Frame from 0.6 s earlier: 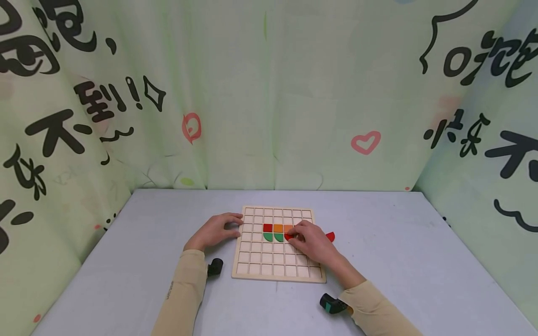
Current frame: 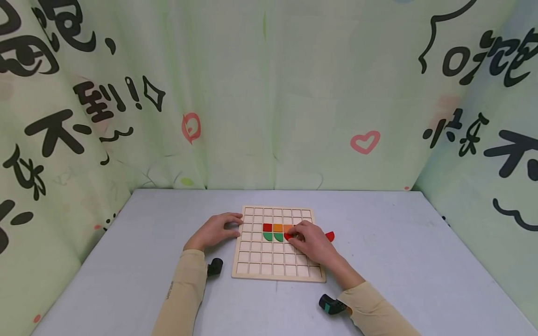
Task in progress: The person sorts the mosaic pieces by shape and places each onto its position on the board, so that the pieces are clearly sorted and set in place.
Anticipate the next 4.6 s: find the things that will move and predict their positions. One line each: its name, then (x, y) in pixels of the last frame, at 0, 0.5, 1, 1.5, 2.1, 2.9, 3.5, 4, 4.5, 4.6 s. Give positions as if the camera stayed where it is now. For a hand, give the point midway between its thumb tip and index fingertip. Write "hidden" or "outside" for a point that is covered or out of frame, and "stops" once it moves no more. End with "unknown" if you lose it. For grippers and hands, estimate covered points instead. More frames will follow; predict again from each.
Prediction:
red quarter-circle mosaic piece: (330, 236) (330, 236) (330, 236) (330, 236) (330, 236) (330, 236) (330, 236) (331, 235) (338, 231) (341, 230)
right hand: (295, 236) (295, 236) (295, 236) (303, 231) (337, 223) (343, 233) (336, 234) (336, 233) (343, 229) (345, 228)

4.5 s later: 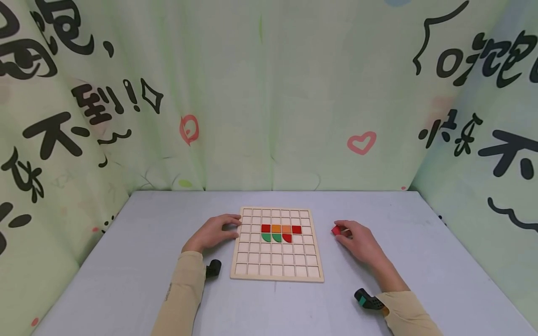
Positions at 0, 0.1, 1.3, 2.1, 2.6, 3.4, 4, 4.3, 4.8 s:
red quarter-circle mosaic piece: (336, 231) (339, 230) (331, 237) (313, 236) (303, 237) (298, 238) stops
right hand: (341, 229) (343, 228) (337, 235) (319, 235) (311, 235) (304, 237) stops

